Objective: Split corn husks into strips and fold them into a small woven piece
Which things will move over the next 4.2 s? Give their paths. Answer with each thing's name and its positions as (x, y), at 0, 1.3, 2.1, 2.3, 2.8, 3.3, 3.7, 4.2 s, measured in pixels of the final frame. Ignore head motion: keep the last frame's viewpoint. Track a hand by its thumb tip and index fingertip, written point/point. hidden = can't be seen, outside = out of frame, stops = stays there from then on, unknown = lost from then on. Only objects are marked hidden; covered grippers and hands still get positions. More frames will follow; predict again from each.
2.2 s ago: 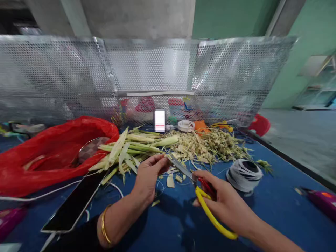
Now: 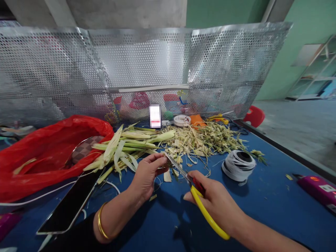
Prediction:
scissors with yellow and red handles: (193, 187) (200, 179) (200, 181) (200, 181) (198, 181) (199, 180) (202, 172) (196, 182)
left hand: (169, 158)/(166, 158) (171, 160)/(163, 149) (161, 160)/(158, 141) (163, 160)/(159, 141) (163, 160)/(159, 141) (165, 159)/(156, 138) (166, 156)/(161, 146) (169, 156)/(165, 153)
right hand: (184, 193)/(190, 188) (192, 188)/(192, 164) (194, 191)/(193, 165) (192, 191)/(193, 166) (195, 189)/(193, 166) (200, 184)/(195, 166) (203, 175)/(200, 162) (203, 185)/(196, 176)

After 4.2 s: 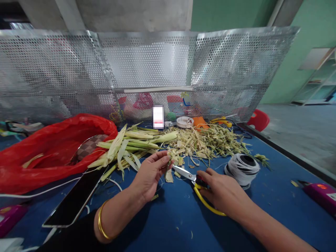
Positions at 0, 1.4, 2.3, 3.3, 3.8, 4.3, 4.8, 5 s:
scissors with yellow and red handles: (198, 184) (221, 188) (221, 188) (192, 183) (194, 186) (209, 197) stops
small woven husk piece: (171, 157) (187, 178) hidden hidden hidden hidden hidden hidden
layered corn husk bundle: (117, 143) (117, 143) (117, 143) (114, 136) (114, 132) (174, 172) (168, 169) (167, 170)
left hand: (172, 156)/(168, 154) (188, 170)/(187, 173) (174, 162)/(174, 163) unknown
right hand: (204, 187)/(198, 178) (183, 186)/(192, 198) (196, 124)/(198, 128) (193, 181)/(189, 179) (190, 181)/(189, 179) (165, 174)/(168, 174) (170, 169)/(167, 175) (170, 170)/(165, 175)

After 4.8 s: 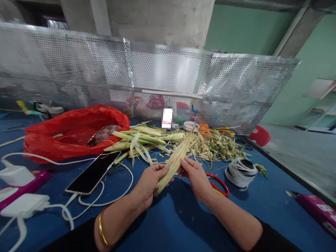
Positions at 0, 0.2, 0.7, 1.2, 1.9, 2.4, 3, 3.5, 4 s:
layered corn husk bundle: (174, 162) (173, 163) (174, 164) (175, 166) (172, 166) (169, 164) (164, 163) (158, 160) (138, 137)
pale corn husk leaf: hidden hidden hidden hidden hidden (181, 155) (179, 166) (183, 160) (180, 168)
left hand: (172, 168)/(170, 169) (169, 168)/(169, 168) (173, 169)/(170, 170) (174, 170)/(171, 172) (179, 171)/(176, 173) (177, 168)/(174, 169) (167, 163)/(172, 164) (161, 158)/(164, 159) (144, 144)/(138, 134)
right hand: (179, 159)/(174, 164) (179, 159)/(173, 164) (178, 166)/(174, 167) (178, 165)/(179, 169) (176, 169)/(178, 174) (176, 166)/(177, 169) (178, 162)/(177, 168) (184, 158)/(183, 163) (178, 162)/(180, 168)

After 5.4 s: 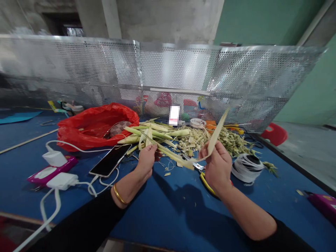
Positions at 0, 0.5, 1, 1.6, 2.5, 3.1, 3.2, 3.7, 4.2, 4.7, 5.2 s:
long narrow green husk: (162, 148) (164, 152) (160, 120) hidden hidden hidden hidden hidden hidden hidden hidden
pale corn husk leaf: (216, 134) (210, 144) (198, 152) (186, 149) (189, 144) (200, 153) (199, 155) (194, 157) (177, 163) (175, 156) (173, 163)
left hand: (159, 143)/(159, 149) (156, 141)/(156, 146) (167, 123)/(163, 127) (185, 155)/(182, 161) (185, 156)/(182, 161) (187, 160)/(186, 163) (186, 162)/(186, 164) (174, 156)/(176, 156) unknown
right hand: (208, 143)/(208, 149) (206, 141)/(208, 144) (197, 144)/(198, 148) (190, 146)/(189, 155) (183, 158)/(182, 161) (184, 162)/(182, 163) (185, 162)/(182, 162) (189, 156)/(186, 157) (185, 161)/(185, 166) (186, 156)/(187, 166) (187, 159)/(186, 160)

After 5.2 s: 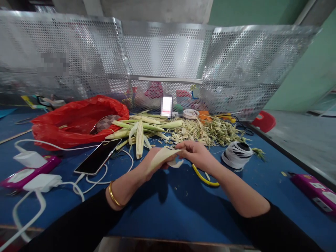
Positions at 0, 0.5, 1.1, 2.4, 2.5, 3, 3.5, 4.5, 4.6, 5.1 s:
pale corn husk leaf: (164, 156) (174, 149) (180, 145) (179, 142) (177, 150) (167, 148) (161, 146) (181, 148) (177, 145) (180, 152)
pale torn husk strip: hidden hidden (171, 171) (159, 174) (158, 178) (159, 171) (157, 161) (176, 159) (177, 157) (170, 162)
left hand: (176, 155)/(173, 160) (174, 148)/(174, 154) (176, 154)/(174, 158) (167, 137)/(170, 143) (172, 142)/(174, 146) (157, 134)/(161, 138) (146, 131)/(152, 135) (175, 153)/(173, 165) (174, 151)/(172, 162) (176, 157)/(176, 163)
right hand: (178, 152)/(177, 153) (179, 150)/(181, 158) (184, 145)/(186, 154) (180, 148)/(179, 156) (174, 157)/(174, 165) (172, 155)/(174, 166) (165, 168)/(172, 177) (181, 153)/(187, 154) (183, 154)/(188, 155) (180, 152)/(180, 151)

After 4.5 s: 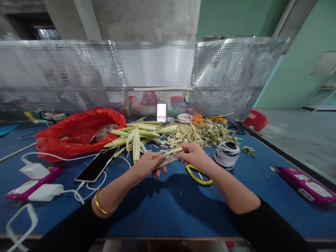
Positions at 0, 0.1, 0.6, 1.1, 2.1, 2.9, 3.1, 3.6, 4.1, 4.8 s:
scissors with yellow and red handles: (193, 169) (193, 169) (193, 169) (192, 164) (187, 158) (185, 157) (188, 152) (189, 157) (179, 156) (179, 156)
pale corn husk leaf: (173, 151) (170, 149) (172, 154) (167, 152) (160, 142) (163, 146) (162, 147) (169, 167) (163, 164) (162, 170)
pale torn husk strip: (168, 161) (169, 159) (162, 165) (155, 171) stops
left hand: (168, 156)/(167, 168) (167, 155)/(166, 165) (169, 159)/(170, 166) (170, 152)/(169, 157) (164, 140)/(164, 144) (168, 143)/(168, 148) (167, 142)/(169, 148) (165, 170)/(164, 172) (155, 162)/(152, 170) (146, 143)/(145, 147)
right hand: (174, 156)/(179, 157) (175, 156)/(180, 157) (173, 155)/(173, 154) (193, 161)/(194, 158) (181, 163)/(181, 155) (180, 160)/(181, 158) (187, 156)/(189, 151) (193, 159)/(193, 156) (184, 163)/(187, 169) (166, 155)/(167, 156)

